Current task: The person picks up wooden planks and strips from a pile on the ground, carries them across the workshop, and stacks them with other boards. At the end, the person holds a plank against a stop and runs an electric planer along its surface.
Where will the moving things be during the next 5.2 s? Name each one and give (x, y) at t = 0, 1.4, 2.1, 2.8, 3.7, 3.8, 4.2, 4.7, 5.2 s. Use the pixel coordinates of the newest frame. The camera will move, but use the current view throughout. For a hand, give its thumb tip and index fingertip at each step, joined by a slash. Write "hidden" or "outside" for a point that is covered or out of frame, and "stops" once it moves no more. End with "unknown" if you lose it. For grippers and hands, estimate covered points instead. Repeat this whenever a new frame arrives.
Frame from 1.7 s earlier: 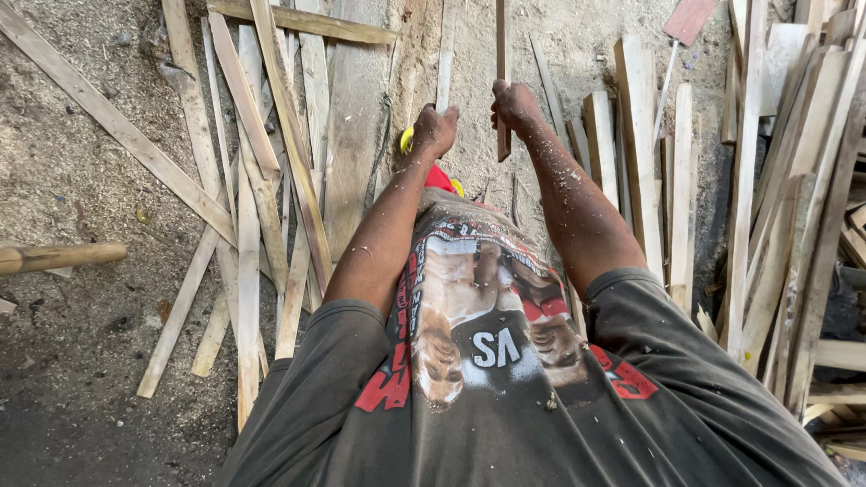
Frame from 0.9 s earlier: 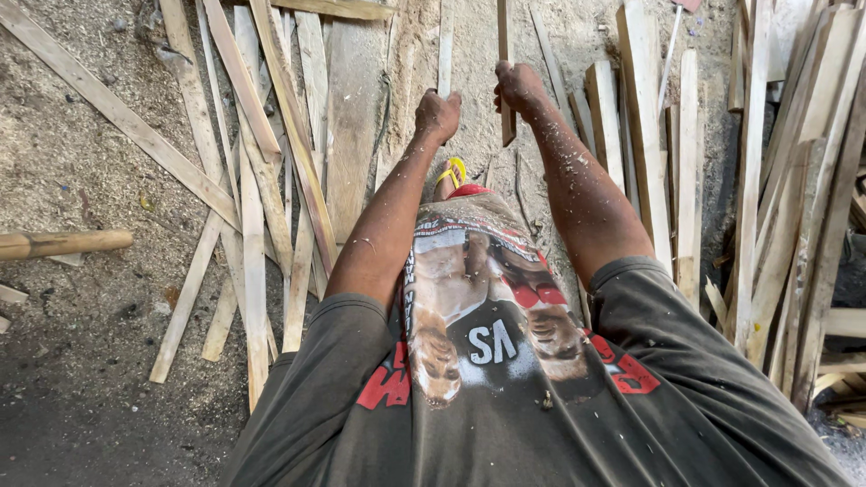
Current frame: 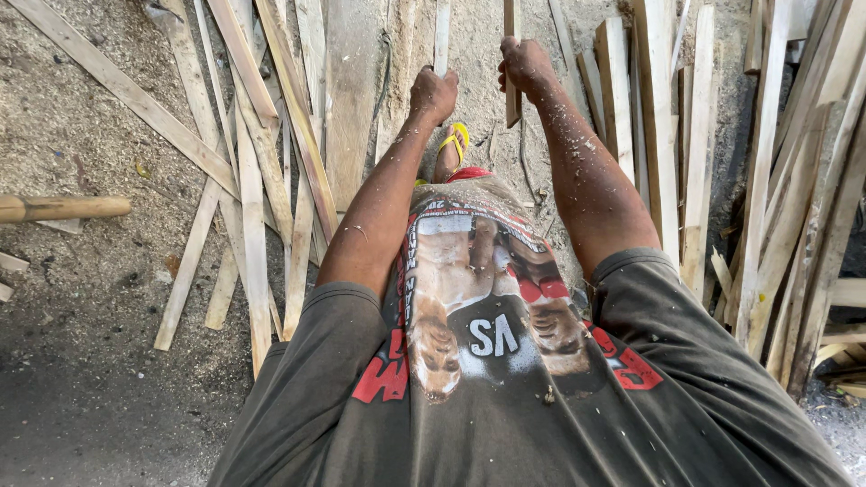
long pale wooden plank: (441, 38) (436, 98) (438, 111) (436, 132) (438, 155) (437, 154) (438, 163) (443, 186) (448, 203)
long gray-brown wooden plank: (511, 54) (506, 121) (510, 129) (512, 147) (510, 169) (510, 168) (508, 180) (498, 204) (522, 245)
left hand: (461, 59)/(442, 67) (456, 112)/(441, 118) (454, 131)/(439, 134) (452, 160)/(436, 157) (452, 189)/(435, 185) (453, 190)/(436, 185) (452, 201)/(434, 200) (457, 249)/(438, 240) (453, 272)/(470, 276)
right hand: (498, 19)/(492, 55) (493, 80)/(486, 103) (497, 103)/(508, 73) (501, 149)/(510, 104) (499, 178)/(513, 134) (499, 180)/(509, 135) (496, 198)/(512, 148) (496, 240)/(500, 196) (525, 330)/(535, 289)

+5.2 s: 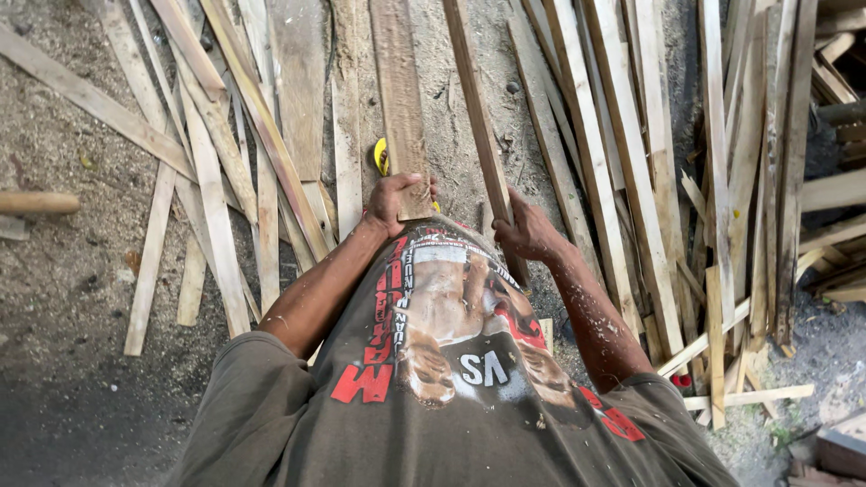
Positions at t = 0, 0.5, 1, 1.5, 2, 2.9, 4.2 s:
long pale wooden plank: (399, 97) (390, 68) (389, 53) outside outside outside outside
long gray-brown wooden plank: (482, 133) (475, 124) (469, 100) (441, 16) outside outside outside
left hand: (416, 175)/(435, 179) (396, 128)/(413, 132) (391, 120)/(411, 127) (369, 37)/(389, 44) outside outside outside
right hand: (499, 222)/(504, 183) (502, 225)/(501, 191) (486, 167)/(485, 132) (454, 71)/(462, 37) outside outside outside

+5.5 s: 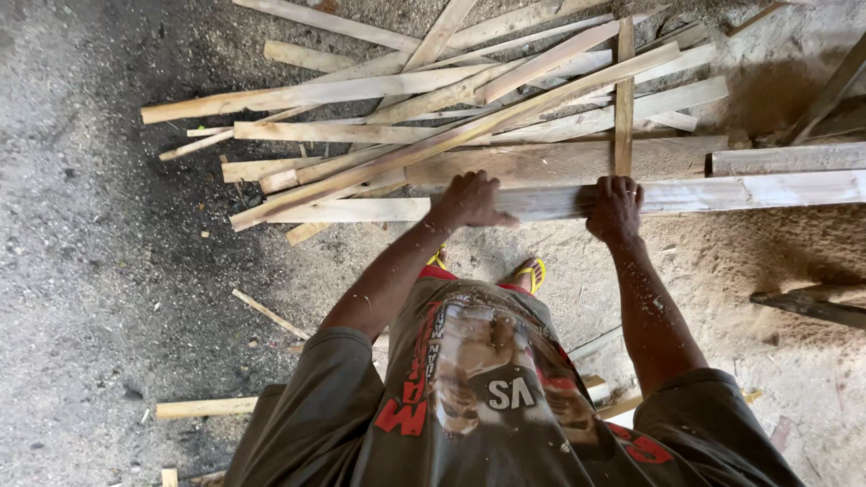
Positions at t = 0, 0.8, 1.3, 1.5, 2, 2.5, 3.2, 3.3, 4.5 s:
long gray-brown wooden plank: (663, 196) (632, 216) (598, 211) (583, 213) (596, 224) (568, 244) (642, 303) (658, 317) outside
left hand: (513, 229)/(488, 190) (506, 249)/(522, 201) (489, 231)/(498, 198) (451, 225)/(456, 194) (420, 247)/(419, 208) (399, 251)/(404, 217) (534, 255)/(560, 228) (547, 265)/(575, 239) outside
right hand: (598, 215)/(601, 176) (581, 228)/(585, 198) (582, 221)/(572, 200) (539, 218)/(540, 194) (497, 236)/(497, 205) (477, 255)/(475, 221) (612, 300)/(622, 275) (623, 311)/(635, 287) outside

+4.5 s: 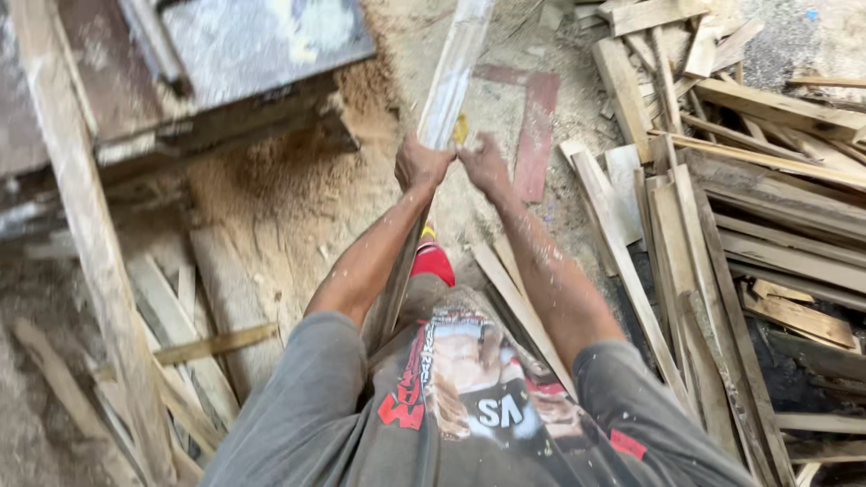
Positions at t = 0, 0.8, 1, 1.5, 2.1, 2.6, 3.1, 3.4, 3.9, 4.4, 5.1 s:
long gray-brown wooden plank: (433, 142) (616, 62) (629, 53) outside outside outside outside outside outside outside outside
left hand: (455, 152)/(421, 137) (609, 67)/(606, 64) (622, 71)/(623, 72) outside outside outside outside outside outside outside outside
right hand: (453, 144)/(480, 127) (607, 96)/(639, 81) (631, 37)/(667, 35) (605, 11)/outside outside outside outside outside outside outside outside

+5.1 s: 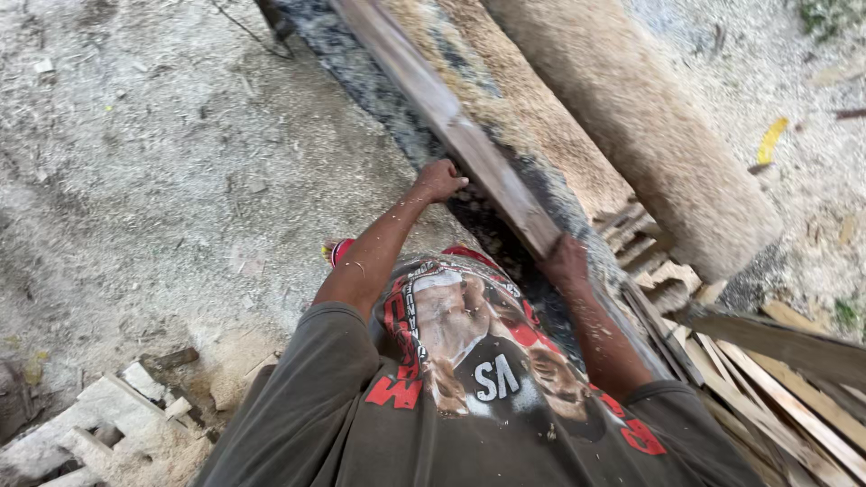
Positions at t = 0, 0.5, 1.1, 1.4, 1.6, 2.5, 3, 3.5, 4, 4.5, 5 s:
long gray-brown wooden plank: (490, 176) (496, 180) (471, 146) (501, 185) (508, 199) (485, 167) (382, 38) (382, 38) hidden hidden hidden
left hand: (470, 179)/(454, 176) (370, 147)/(358, 123) (417, 168)/(450, 112) (470, 181)/(509, 155) (474, 166)/(490, 160) (431, 172)/(454, 123) (224, 184)/(207, 172) (65, 247)/(59, 254) outside outside outside
right hand: (536, 261)/(559, 243) (479, 214)/(518, 172) (505, 248)/(559, 209) (543, 251)/(554, 234) (542, 249)/(552, 233) (458, 198)/(492, 154) (258, 172)/(250, 139) (61, 204)/(53, 190) outside outside outside

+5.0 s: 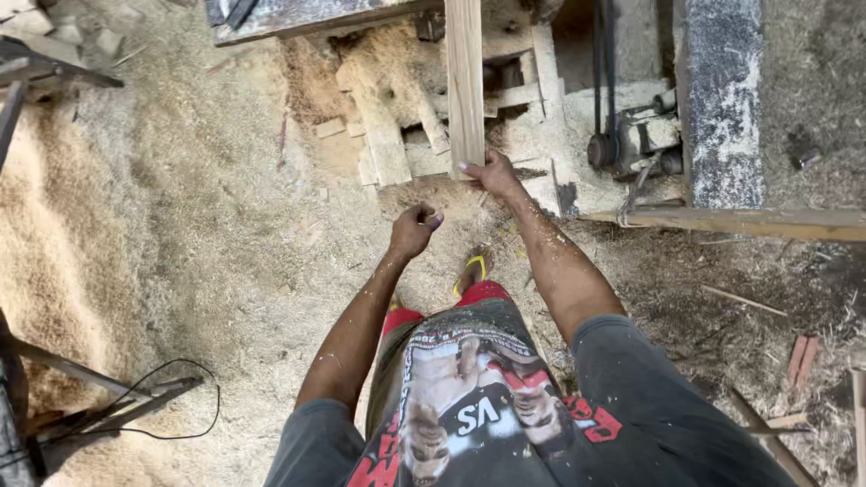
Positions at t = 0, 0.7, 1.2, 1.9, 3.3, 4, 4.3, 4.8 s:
long pale wooden plank: (465, 84) (464, 261) (496, 356) (512, 478) outside outside outside outside
left hand: (442, 214)/(431, 213) (490, 330)/(462, 312) (522, 410)/(506, 402) outside outside outside outside outside
right hand: (456, 162)/(466, 148) (461, 381)/(474, 364) (492, 477)/(506, 439) outside outside outside outside outside

